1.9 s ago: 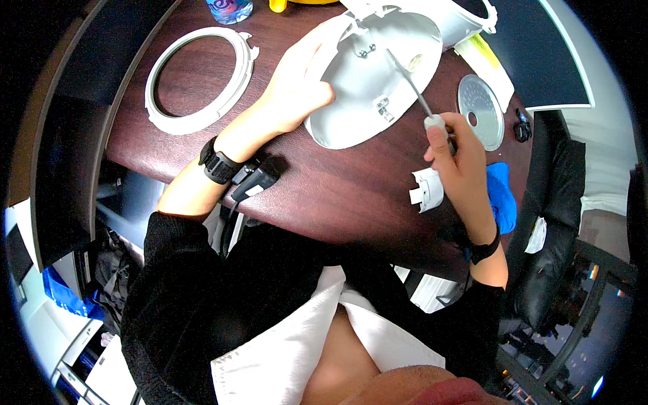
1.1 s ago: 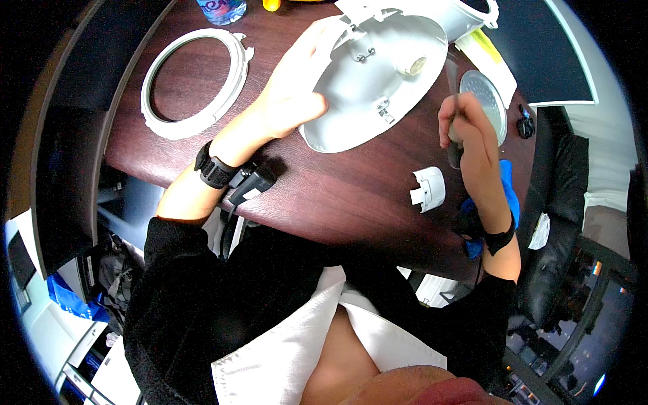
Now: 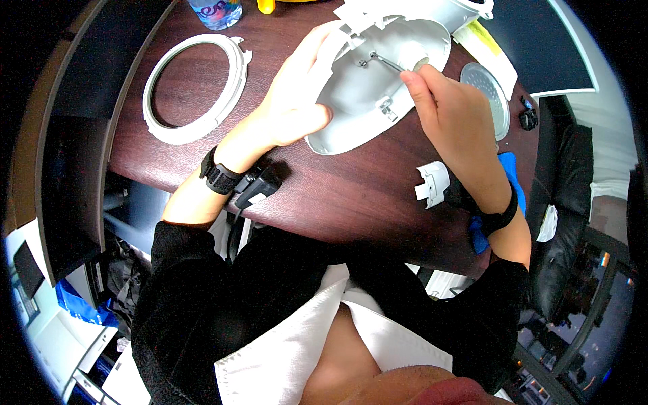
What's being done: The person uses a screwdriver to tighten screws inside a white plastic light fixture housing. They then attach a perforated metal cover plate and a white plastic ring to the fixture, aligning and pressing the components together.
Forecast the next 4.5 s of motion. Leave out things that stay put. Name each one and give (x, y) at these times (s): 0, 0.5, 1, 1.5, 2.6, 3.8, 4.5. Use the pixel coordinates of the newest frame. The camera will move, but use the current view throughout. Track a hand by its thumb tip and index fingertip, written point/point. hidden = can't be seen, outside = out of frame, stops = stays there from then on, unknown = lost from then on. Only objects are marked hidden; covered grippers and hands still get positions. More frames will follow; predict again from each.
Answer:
white oval plastic housing: (378, 82) (379, 81) (376, 72) (376, 72) (376, 76) (367, 65) (368, 65)
screwdriver with gray and white handle: (423, 84) (422, 85) (396, 114) (440, 87) (462, 82) (451, 71) (457, 71)
left hand: (323, 109)/(351, 26) (330, 115)/(355, 34) (335, 110)/(349, 30) (325, 108)/(349, 33) (330, 113)/(350, 34) (319, 100)/(338, 24) (322, 103)/(341, 26)
right hand: (404, 78)/(427, 94) (403, 80)/(424, 95) (381, 81)/(384, 120) (402, 73)/(426, 84) (403, 70)/(432, 74) (396, 62)/(424, 63) (396, 59)/(422, 59)

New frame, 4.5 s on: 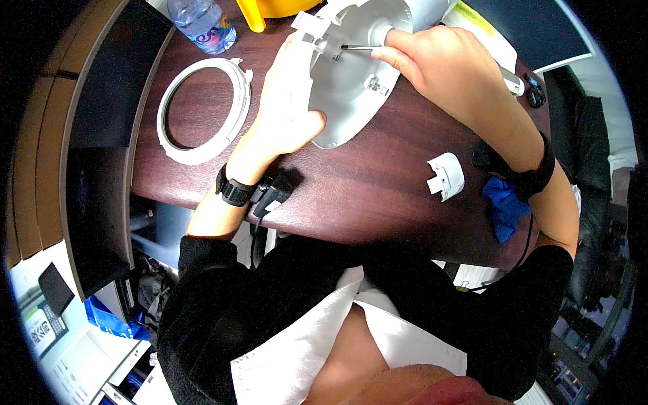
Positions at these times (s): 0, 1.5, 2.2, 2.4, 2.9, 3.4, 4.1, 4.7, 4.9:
screwdriver with gray and white handle: (440, 57) (440, 58) (414, 104) (442, 69) (444, 65) (416, 108) (445, 68) (448, 69) (433, 76)
right hand: (379, 56)/(404, 51) (381, 61)/(413, 56) (373, 71)/(397, 93) (392, 64)/(420, 74) (381, 63)/(413, 62) (380, 78)/(400, 109) (381, 67)/(410, 62) (383, 66)/(412, 63) (376, 68)/(407, 74)

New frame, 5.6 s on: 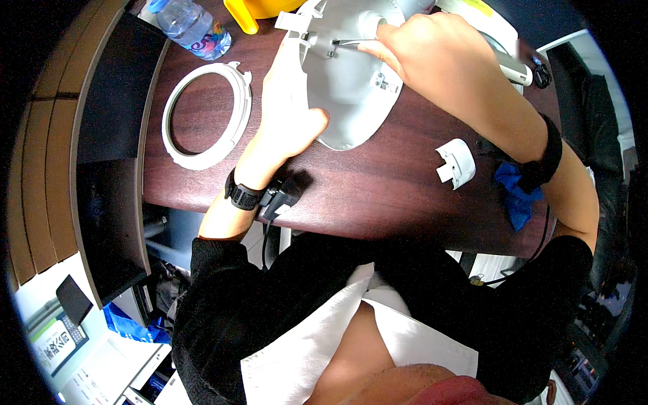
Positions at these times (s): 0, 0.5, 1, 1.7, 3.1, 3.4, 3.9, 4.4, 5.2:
white oval plastic housing: (350, 65) (351, 66) (357, 67) (356, 69) (361, 72) (361, 72) (358, 71) (364, 70) (366, 73)
screwdriver with gray and white handle: (439, 49) (419, 59) (436, 57) (433, 64) (437, 71) (431, 75) (414, 107) (442, 72) (441, 72)
left hand: (315, 108)/(316, 36) (321, 106)/(318, 30) (320, 101)/(320, 28) (322, 109)/(318, 31) (325, 117)/(320, 34) (324, 118)/(320, 36) (325, 114)/(321, 38) (326, 114)/(325, 35) (328, 119)/(330, 41)
right hand: (367, 52)/(400, 45) (359, 51)/(393, 64) (377, 55)/(408, 58) (372, 66)/(407, 67) (379, 72)/(411, 72) (371, 72)/(406, 76) (365, 70)/(414, 103) (386, 74)/(416, 72) (376, 72)/(412, 71)

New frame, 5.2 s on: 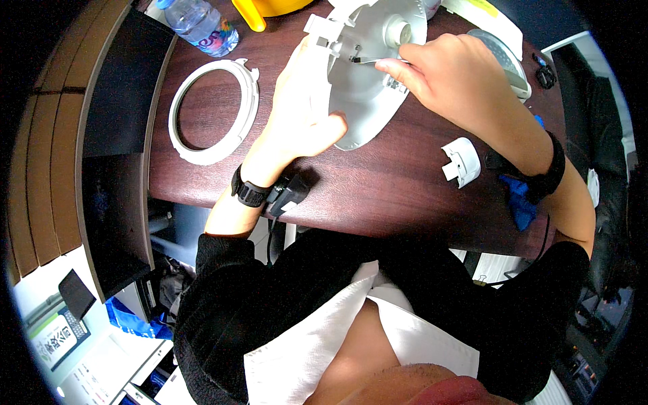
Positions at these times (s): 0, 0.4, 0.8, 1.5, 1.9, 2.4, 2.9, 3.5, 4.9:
white oval plastic housing: (372, 69) (369, 69) (369, 68) (361, 61) (362, 60) (358, 59) (352, 62) (345, 60) (344, 59)
screwdriver with gray and white handle: (446, 69) (421, 108) (445, 72) (415, 89) (441, 58) (421, 92) (438, 62) (403, 93) (414, 62)
left hand: (335, 114)/(336, 38) (336, 113)/(333, 36) (331, 112)/(329, 35) (332, 108)/(325, 37) (327, 105)/(321, 33) (330, 101)/(319, 32) (320, 95)/(317, 39) (317, 103)/(308, 40) (318, 97)/(309, 32)
right hand: (382, 68)/(417, 68) (373, 69)/(420, 103) (392, 74)/(426, 75) (368, 74)/(401, 106) (376, 61)/(416, 57) (370, 76)/(404, 100) (369, 59)/(404, 55) (344, 53)/(394, 86) (347, 57)/(388, 73)

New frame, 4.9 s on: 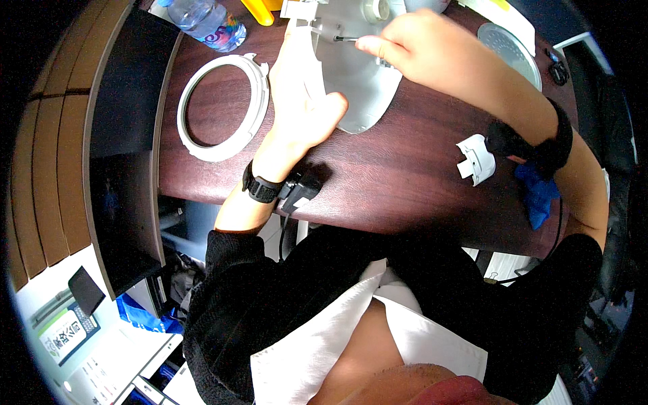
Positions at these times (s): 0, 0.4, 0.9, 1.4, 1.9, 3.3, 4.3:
white oval plastic housing: (357, 54) (355, 52) (359, 53) (360, 53) (359, 55) (349, 41) (354, 51)
screwdriver with gray and white handle: (429, 57) (456, 51) (441, 41) (443, 40) (451, 38) (454, 99) (419, 56)
left hand: (332, 93)/(320, 26) (331, 85)/(320, 37) (331, 95)/(322, 29) (333, 97)/(321, 31) (333, 98)/(325, 36) (306, 63)/(306, 19) (297, 44)/(299, 4)
right hand: (361, 52)/(404, 68) (393, 44)/(432, 47) (374, 47)/(413, 39) (374, 46)/(411, 40) (392, 43)/(411, 44) (445, 102)/(451, 93) (418, 61)/(432, 64)

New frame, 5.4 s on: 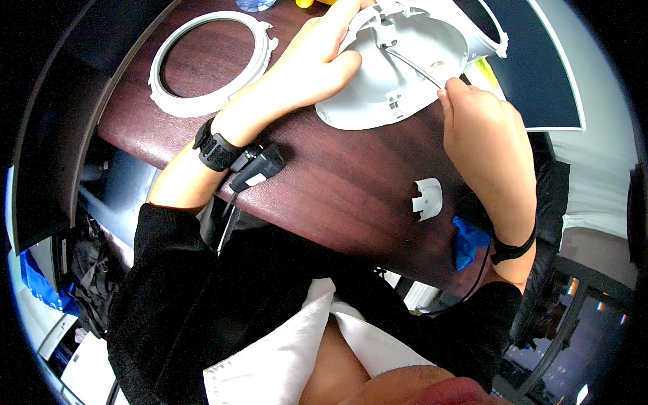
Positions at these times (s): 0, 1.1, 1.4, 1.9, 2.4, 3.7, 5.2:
white oval plastic housing: (392, 67) (391, 61) (392, 62) (391, 62) (393, 63) (405, 68) (406, 67)
screwdriver with gray and white handle: (446, 90) (420, 110) (421, 110) (439, 97) (421, 107) (444, 100) (446, 100)
right hand: (449, 99)/(454, 103) (416, 100)/(416, 129) (416, 106)/(415, 133) (432, 95)/(447, 109) (413, 100)/(420, 130) (434, 100)/(450, 117) (436, 96)/(448, 114)

